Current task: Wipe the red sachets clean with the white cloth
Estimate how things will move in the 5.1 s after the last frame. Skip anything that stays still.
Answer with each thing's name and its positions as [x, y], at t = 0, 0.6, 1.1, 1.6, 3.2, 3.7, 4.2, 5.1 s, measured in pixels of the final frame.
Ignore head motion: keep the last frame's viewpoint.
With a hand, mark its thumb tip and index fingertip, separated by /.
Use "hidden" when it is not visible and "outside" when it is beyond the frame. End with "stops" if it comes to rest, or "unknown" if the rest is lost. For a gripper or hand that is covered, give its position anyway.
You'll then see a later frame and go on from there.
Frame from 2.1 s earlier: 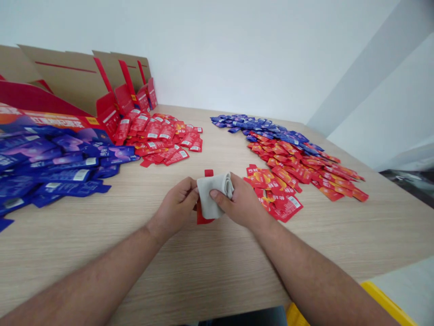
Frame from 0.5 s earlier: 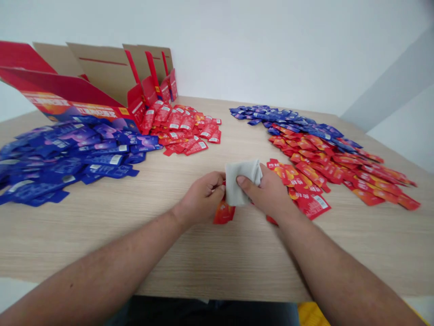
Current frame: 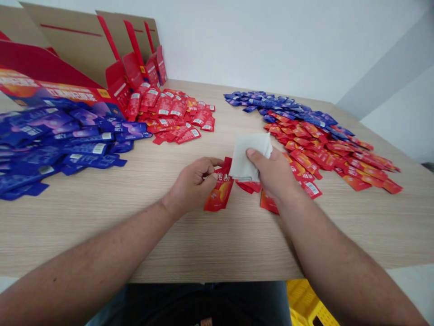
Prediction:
folded white cloth: [249, 158] [233, 175] [224, 182] [224, 182] [227, 178] [240, 163] [223, 181] [215, 191]
red sachet: [220, 188] [217, 203] [219, 160] [217, 159] [208, 183] [216, 168] stops
left hand: [216, 176]/[212, 182] [216, 178]/[212, 183] [220, 170]/[210, 173] [216, 167]/[207, 171] [221, 163]/[220, 170] [216, 163]/[218, 166] [216, 166]/[210, 169] [212, 165]/[207, 168]
right hand: [246, 150]/[243, 148] [230, 166]/[231, 164] [222, 179]/[225, 173] [220, 180]/[224, 174] [220, 176]/[223, 170] [234, 159]/[240, 158] [220, 178]/[227, 174] [215, 189]/[223, 185]

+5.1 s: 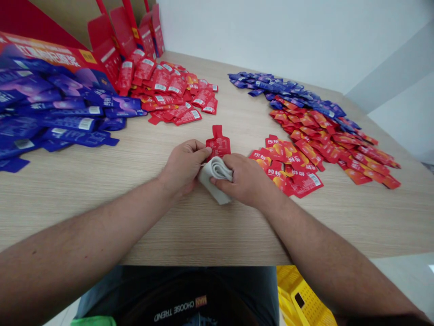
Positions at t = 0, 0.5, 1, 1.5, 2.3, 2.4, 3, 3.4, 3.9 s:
folded white cloth: [216, 177] [221, 169] [222, 168] [247, 145] [232, 156] [230, 157] [219, 168] [204, 190] [204, 189]
red sachet: [218, 149] [216, 144] [216, 141] [229, 186] [191, 118] [185, 105] hidden hidden hidden
red sachet: hidden hidden hidden hidden hidden hidden [273, 161] [273, 161] [266, 169]
left hand: [214, 149]/[208, 152] [214, 149]/[206, 152] [213, 149]/[203, 151] [228, 176]/[217, 174] [186, 110]/[180, 110] [182, 93]/[177, 95] [208, 105]/[206, 101] [254, 150]/[250, 145] [259, 165]/[261, 152]
right hand: [216, 174]/[224, 171] [217, 171]/[225, 166] [219, 169]/[228, 165] [244, 138]/[240, 139] [231, 154]/[237, 154] [229, 157]/[236, 156] [220, 172]/[222, 162] [205, 195]/[204, 180] [202, 193]/[198, 168]

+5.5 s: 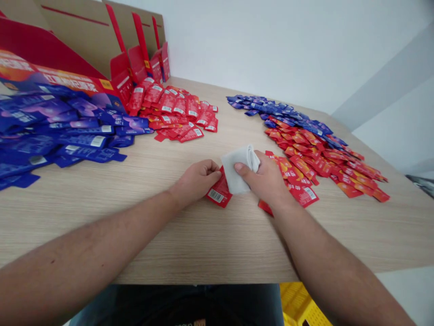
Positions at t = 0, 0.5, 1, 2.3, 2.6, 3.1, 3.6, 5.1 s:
folded white cloth: [239, 168] [230, 177] [235, 172] [230, 175] [227, 179] [224, 184] [236, 168] [227, 178]
red sachet: [220, 188] [219, 186] [223, 178] [219, 175] [219, 164] [221, 161] [224, 190] [211, 179]
left hand: [220, 174]/[219, 176] [223, 174]/[217, 173] [221, 171]/[214, 170] [219, 169]/[211, 168] [218, 168]/[210, 167] [218, 168]/[211, 168] [220, 182]/[215, 182] [224, 168]/[226, 172]
right hand: [235, 164]/[240, 163] [229, 172]/[232, 170] [229, 174]/[233, 170] [227, 173]/[233, 173] [225, 177]/[231, 176] [224, 183]/[229, 180] [234, 166]/[237, 165] [223, 175]/[225, 172]

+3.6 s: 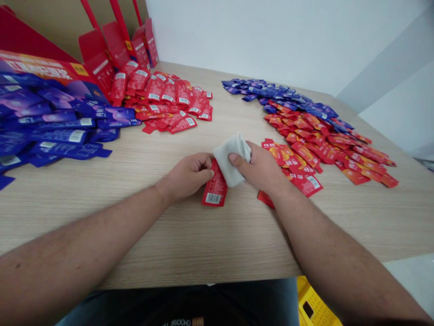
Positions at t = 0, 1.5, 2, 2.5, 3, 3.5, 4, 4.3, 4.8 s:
folded white cloth: [232, 159] [221, 170] [232, 158] [233, 157] [224, 169] [225, 168] [220, 173] [218, 174] [222, 170]
red sachet: [216, 185] [199, 174] [209, 162] [215, 167] [212, 184] [215, 184] [215, 151] [213, 149] [211, 147]
left hand: [214, 175]/[208, 176] [217, 160]/[220, 164] [202, 152]/[208, 152] [213, 160]/[206, 163] [215, 166]/[212, 169] [214, 167]/[212, 171] [215, 166]/[205, 164] [209, 158]/[201, 160] [206, 156]/[199, 157]
right hand: [229, 157]/[233, 156] [216, 168]/[220, 164] [228, 154]/[235, 157] [229, 154]/[235, 156] [223, 165]/[226, 161] [223, 165]/[227, 161] [218, 173]/[221, 168] [214, 178]/[221, 174] [215, 175]/[225, 172]

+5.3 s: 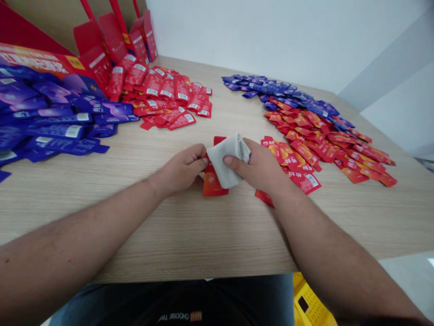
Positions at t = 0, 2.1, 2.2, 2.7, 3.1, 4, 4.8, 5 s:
folded white cloth: [227, 160] [212, 169] [207, 175] [201, 180] [202, 180] [212, 169] [223, 171] [224, 170]
red sachet: [213, 177] hidden [162, 83] stops
red sachet: [255, 155] [255, 155] [255, 155] [255, 155] [255, 157] [208, 149] [211, 169] [210, 168]
left hand: [211, 166]/[206, 165] [183, 83]/[180, 80] unknown
right hand: [222, 161]/[228, 159] [213, 171]/[218, 166] [209, 177]/[214, 169] [203, 184]/[205, 170] [203, 183]/[207, 171] [209, 167]/[217, 165] [220, 165]/[224, 164] [220, 165]/[224, 164]

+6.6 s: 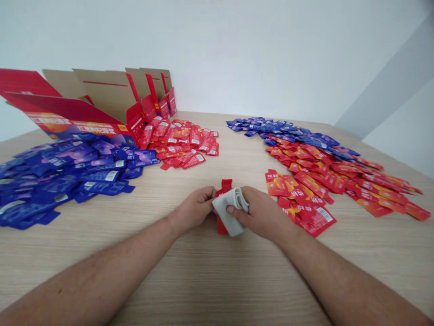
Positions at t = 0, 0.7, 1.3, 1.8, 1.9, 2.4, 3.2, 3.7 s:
folded white cloth: [230, 210] [230, 212] [227, 216] [233, 211] [240, 196] [246, 193] [234, 201] [235, 203]
red sachet: [222, 199] [223, 196] [223, 191] [224, 192] [227, 214] [229, 203] [225, 217] [227, 219]
left hand: [225, 202]/[216, 205] [225, 200]/[215, 204] [221, 197]/[215, 197] [222, 200]/[222, 200] [226, 208]/[226, 209] [224, 196]/[222, 196] [227, 200]/[227, 202] [227, 201]/[220, 201]
right hand: [231, 207]/[236, 205] [230, 209]/[234, 206] [227, 214]/[234, 210] [232, 211]/[238, 206] [236, 196]/[242, 195] [242, 186]/[234, 189] [232, 199]/[236, 195] [230, 205]/[236, 201]

